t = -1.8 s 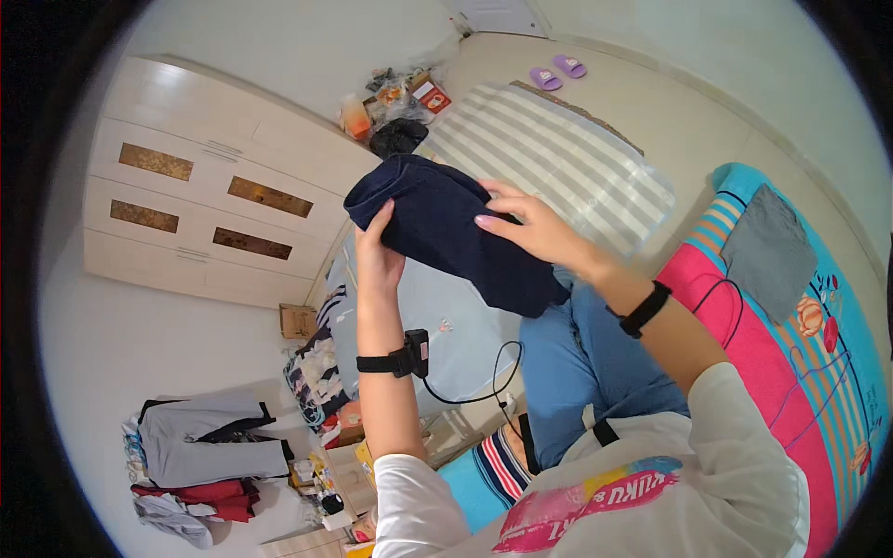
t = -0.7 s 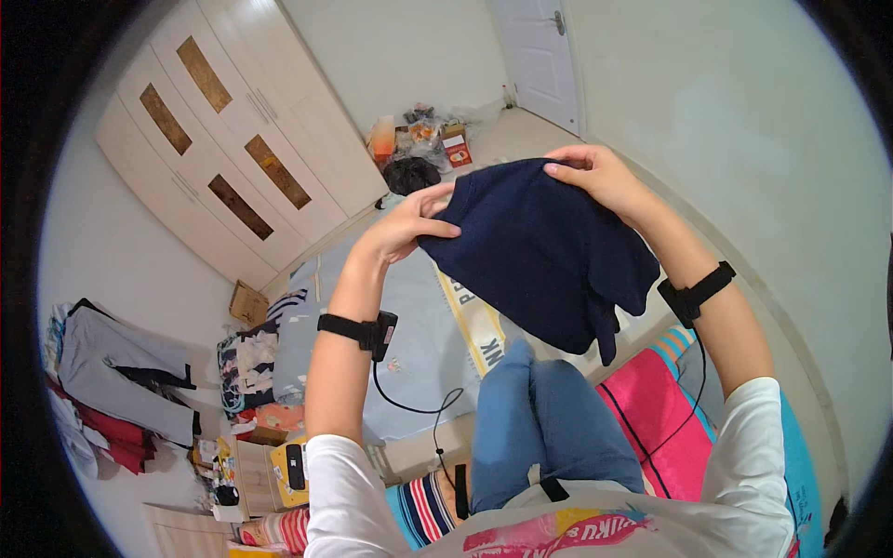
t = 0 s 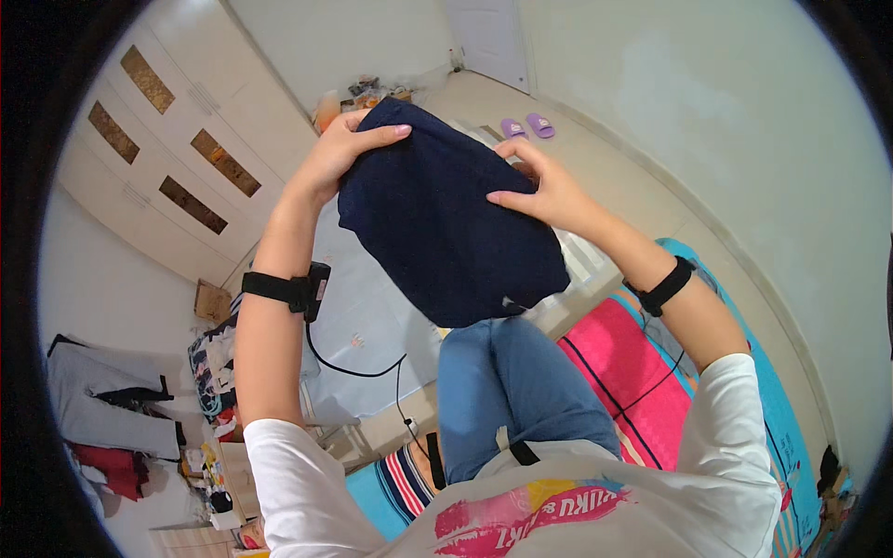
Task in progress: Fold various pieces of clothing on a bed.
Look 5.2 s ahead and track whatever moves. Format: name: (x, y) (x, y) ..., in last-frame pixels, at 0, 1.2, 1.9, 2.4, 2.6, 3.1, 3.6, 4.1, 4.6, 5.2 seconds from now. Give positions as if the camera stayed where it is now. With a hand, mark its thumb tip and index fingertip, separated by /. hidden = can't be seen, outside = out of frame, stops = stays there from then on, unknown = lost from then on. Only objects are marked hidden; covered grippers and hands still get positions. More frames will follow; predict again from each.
navy blue shirt: (444, 216) (336, 237) (393, 203) (391, 168) (440, 255) (485, 427) (489, 452) (474, 449) (477, 433) (472, 434)
left hand: (406, 126)/(409, 127) (276, 170)/(278, 172) (314, 163)/(315, 164) (318, 164)/(316, 151) (353, 310)/(358, 281) (427, 500)/(443, 485) (461, 542)/(492, 531) outside/(491, 548) (456, 489)/(446, 473) (454, 514)/(457, 497)
right hand: (494, 197)/(495, 160) (453, 231)/(452, 213) (495, 115)/(494, 112) (529, 111)/(525, 105) (580, 216)/(569, 207) (613, 399)/(599, 394) (583, 393)/(567, 396) (481, 436)/(450, 415) (526, 448)/(485, 449) (524, 453)/(479, 449)

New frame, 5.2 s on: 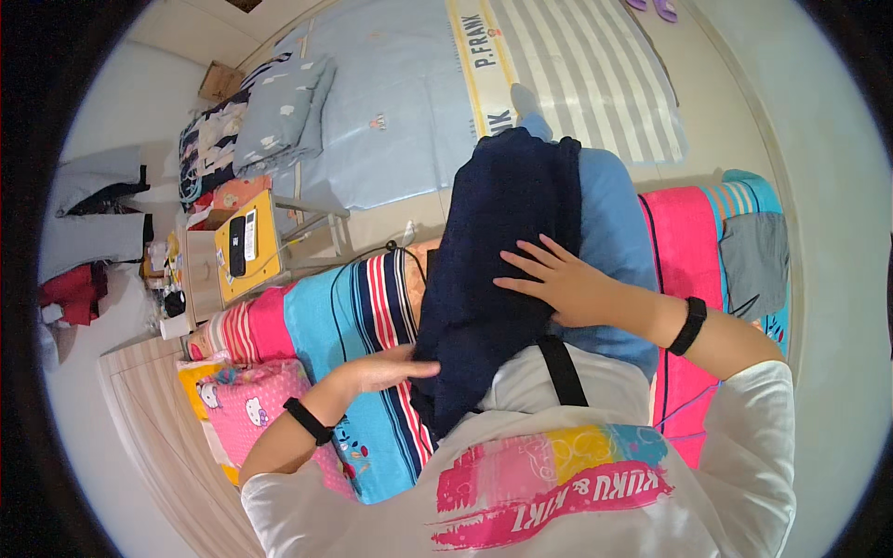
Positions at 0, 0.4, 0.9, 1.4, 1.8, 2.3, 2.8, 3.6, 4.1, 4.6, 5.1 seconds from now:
navy blue shirt: (495, 262) (491, 212) (519, 193) (536, 108) (536, 42) outside (547, 9) outside (533, 180) (518, 248) (508, 241)
left hand: (435, 365)/(442, 339) (361, 186)/(413, 192) (471, 209)/(473, 211) (484, 121)/(491, 113) outside outside outside outside (454, 254)/(465, 240) (439, 335)/(452, 326) (434, 316)/(462, 287)
right hand: (551, 314)/(501, 286) (538, 285)/(516, 251) (551, 236)/(540, 224) (585, 117)/(560, 91) outside outside outside outside (601, 254)/(604, 236) (586, 355)/(568, 331) (582, 323)/(544, 285)

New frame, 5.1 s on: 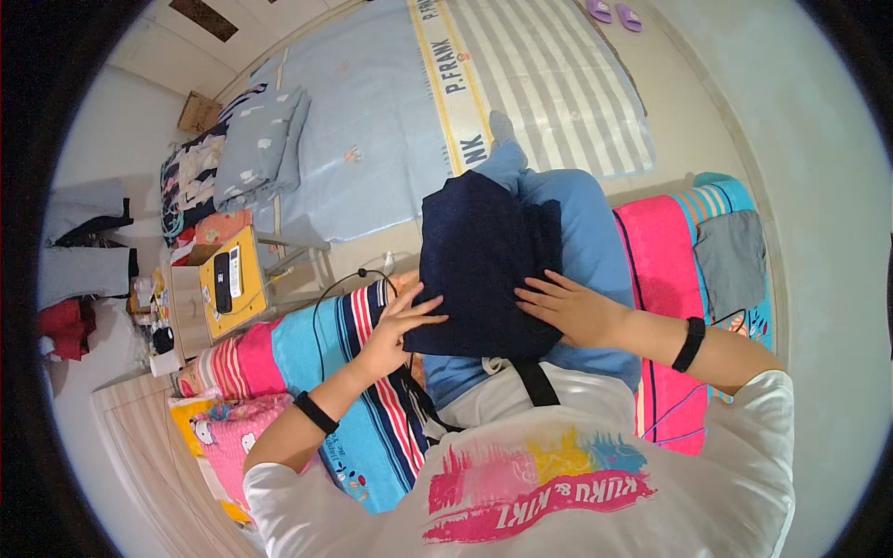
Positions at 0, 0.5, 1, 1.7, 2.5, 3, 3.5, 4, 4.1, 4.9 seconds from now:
navy blue shirt: (484, 268) (476, 221) (472, 213) (479, 220) (733, 258) (717, 267) (670, 271) (657, 284) (666, 290) (677, 277)
left hand: (419, 345)/(444, 316) (402, 208)/(423, 213) (417, 228)/(422, 217) (446, 288)/(447, 238) (690, 199)/(689, 183) (666, 237)/(681, 244) (655, 232)/(642, 214) (649, 232)/(642, 226) (665, 230)/(657, 224) (752, 466)/(721, 457)
right hand: (563, 339)/(523, 306) (551, 182)/(522, 192) (526, 220)/(534, 185) (514, 253)/(497, 215) (754, 294)/(758, 269) (692, 337)/(696, 322) (690, 309)/(689, 321) (687, 309)/(677, 310) (698, 316)/(692, 315) (733, 244)/(728, 252)

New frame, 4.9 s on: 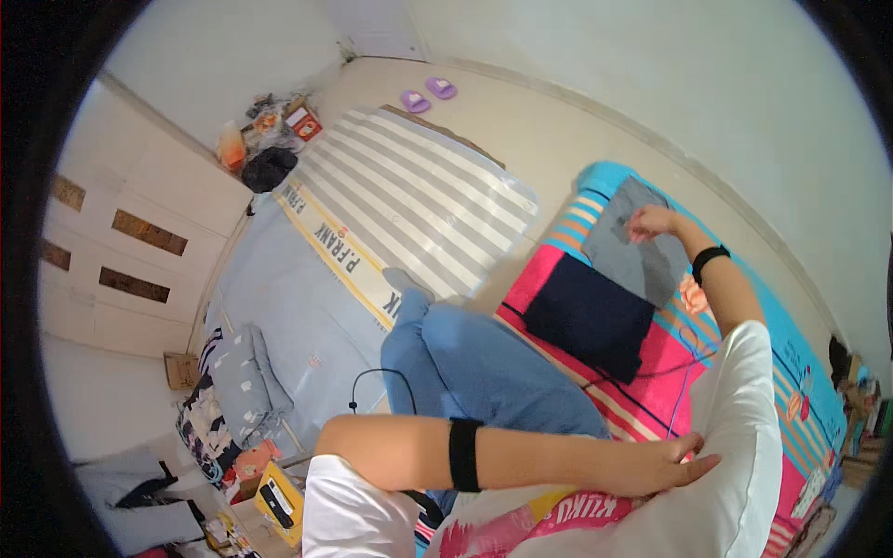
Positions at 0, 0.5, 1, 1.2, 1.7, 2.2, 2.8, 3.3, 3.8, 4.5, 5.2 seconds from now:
left hand: (712, 463)/(698, 454) (668, 495)/(704, 462) (644, 351)/(650, 344) (564, 251)/(567, 258) (563, 310)/(548, 291) (547, 287)/(538, 277) (529, 315)/(529, 293) (546, 307)/(546, 269) (516, 275)/(517, 252) (313, 362)/(316, 358) (218, 297)/(224, 294)
right hand: (624, 229)/(628, 237) (597, 225)/(598, 232) (641, 271)/(640, 277) (644, 312)/(646, 321) (620, 330)/(628, 320) (631, 352)/(632, 352) (613, 351)/(616, 345) (612, 363)/(620, 335) (648, 463)/(654, 462) (346, 294)/(346, 290) (266, 240)/(279, 246)

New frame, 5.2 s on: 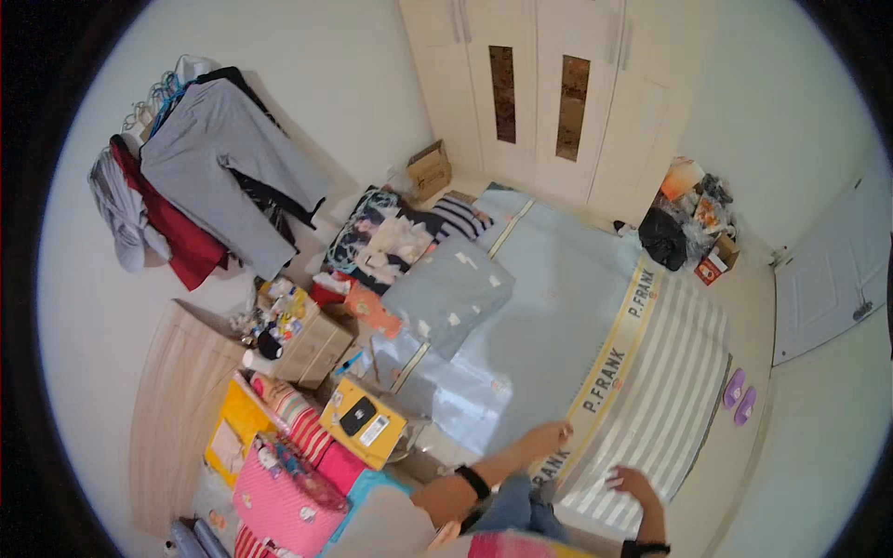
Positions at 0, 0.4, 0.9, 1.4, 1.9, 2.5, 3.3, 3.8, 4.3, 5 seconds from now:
light gray sweatpants: (216, 160) (216, 160) (216, 160) (216, 160) (216, 160) (210, 174) (206, 167) (230, 164) (318, 178) (433, 361)
blue clothes hanger: (173, 95) (173, 95) (173, 95) (173, 95) (173, 95) (154, 109) (152, 110) (189, 92) (268, 106) (367, 353)
left hand: (562, 435)/(565, 434) (496, 345)/(502, 340) (392, 273)/(400, 271) (310, 237)/(318, 235) (169, 153)/(167, 154) (134, 160)/(126, 160) (134, 151)/(128, 158) (162, 140)/(156, 146) (236, 158)/(227, 167) (421, 414)/(429, 426)
right hand: (614, 465)/(608, 464) (579, 344)/(585, 328) (460, 230)/(457, 233) (392, 188)/(389, 193) (312, 58)/(310, 64) (192, 78)/(192, 75) (184, 90)/(184, 81) (220, 76)/(228, 72) (299, 90)/(314, 82) (367, 300)/(361, 291)

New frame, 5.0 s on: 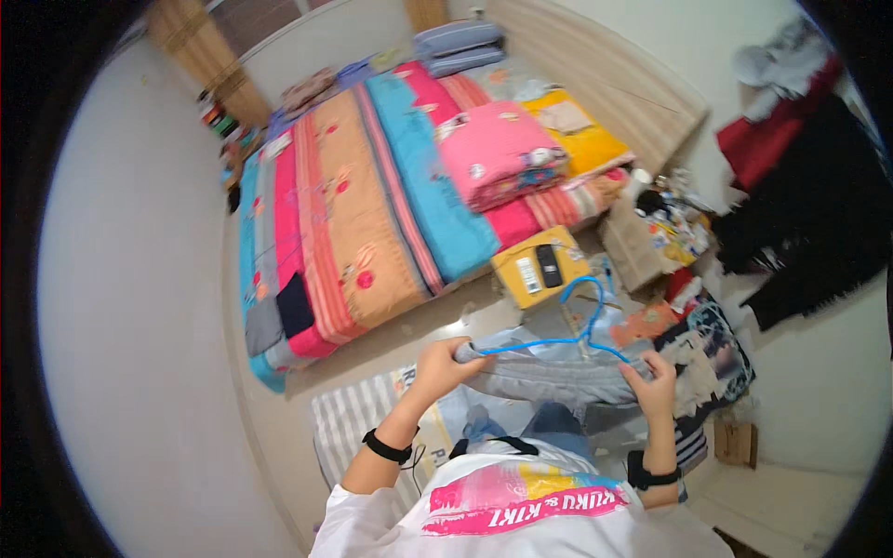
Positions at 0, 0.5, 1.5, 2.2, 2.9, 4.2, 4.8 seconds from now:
light gray sweatpants: (551, 381) (366, 351) (279, 388) (340, 475) (309, 370) (320, 296) (345, 325)
blue clothes hanger: (575, 342) (347, 318) (228, 398) (320, 511) (256, 417) (240, 338) (219, 355)
left hand: (490, 362)/(480, 359) (313, 358)/(300, 372) (261, 445)/(269, 461) (369, 504)/(378, 506) (315, 351)/(330, 367) (301, 272)/(306, 283) (333, 299)/(339, 306)
right hand: (622, 369)/(635, 366) (406, 308)/(420, 303) (222, 349)/(227, 342) (276, 479)/(273, 477) (239, 351)/(231, 372) (233, 304)/(240, 304) (202, 334)/(206, 330)

